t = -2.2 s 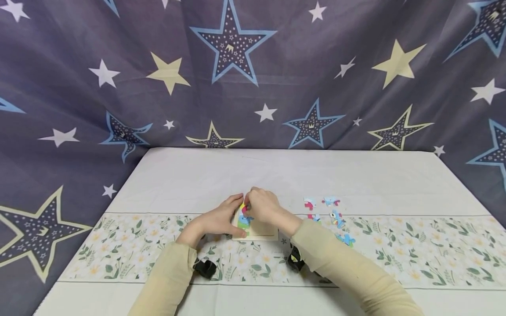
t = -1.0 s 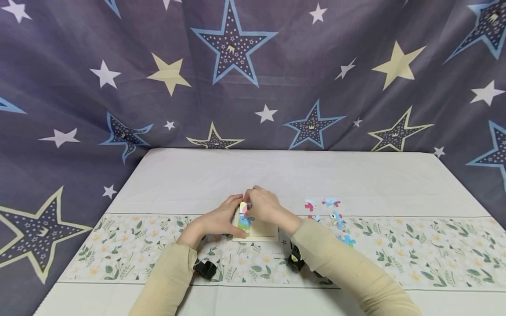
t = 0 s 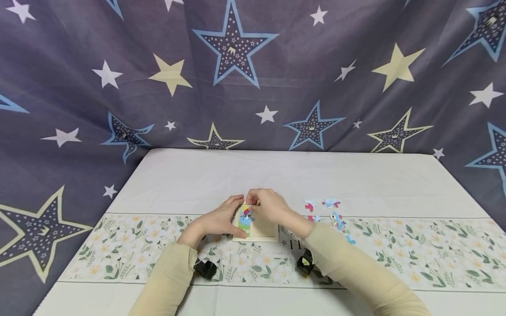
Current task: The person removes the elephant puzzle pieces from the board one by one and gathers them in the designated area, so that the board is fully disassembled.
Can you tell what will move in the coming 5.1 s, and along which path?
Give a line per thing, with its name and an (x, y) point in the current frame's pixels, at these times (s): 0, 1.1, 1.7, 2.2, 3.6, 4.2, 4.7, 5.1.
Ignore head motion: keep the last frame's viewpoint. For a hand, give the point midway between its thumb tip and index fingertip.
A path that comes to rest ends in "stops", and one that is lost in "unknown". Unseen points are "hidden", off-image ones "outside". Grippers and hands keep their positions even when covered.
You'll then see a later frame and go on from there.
yellow and pink puzzle piece: (247, 211) (274, 203) (294, 197) (319, 194) (349, 201) stops
right hand: (245, 206) (271, 196) (291, 192) (316, 188) (345, 195) (343, 196) (338, 194) (311, 195)

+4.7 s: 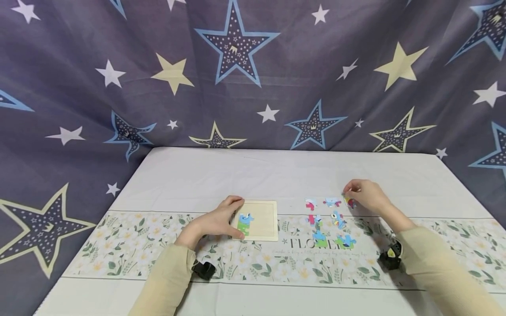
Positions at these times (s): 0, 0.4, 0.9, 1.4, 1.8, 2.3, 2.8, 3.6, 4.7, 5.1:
right hand: (339, 193) (312, 194) (278, 200) (254, 209) (245, 215) (243, 219) (244, 220) (245, 218) (247, 213) (255, 210)

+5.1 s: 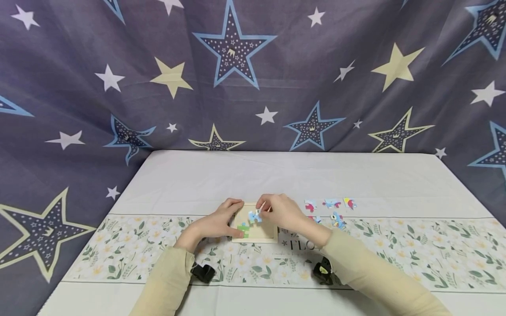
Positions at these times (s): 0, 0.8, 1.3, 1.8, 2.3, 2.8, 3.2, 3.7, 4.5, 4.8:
blue puzzle piece with eye: (255, 217) (277, 215) (296, 213) (317, 213) (335, 212) (352, 213) (356, 218) stops
right hand: (254, 212) (276, 210) (294, 209) (316, 208) (333, 207) (350, 208) (353, 213) stops

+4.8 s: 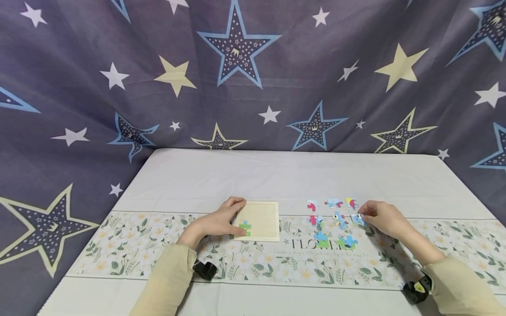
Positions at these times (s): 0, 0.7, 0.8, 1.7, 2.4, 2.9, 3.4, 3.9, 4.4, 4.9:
right hand: (354, 216) (349, 210) (344, 208) (280, 205) (251, 220) (241, 225) stops

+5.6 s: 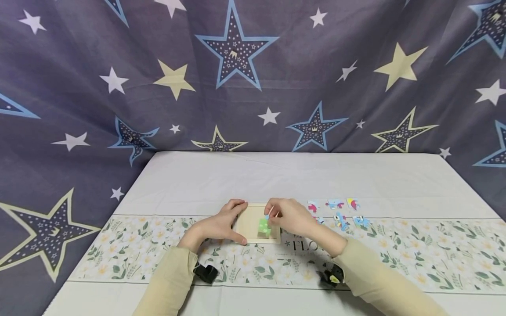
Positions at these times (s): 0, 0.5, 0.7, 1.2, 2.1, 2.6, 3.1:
green corner puzzle piece: (264, 226) (287, 224) (297, 225) (321, 225) (354, 231) (367, 238) (371, 241)
right hand: (262, 219) (283, 217) (293, 216) (316, 214) (349, 222) (359, 229) (362, 231)

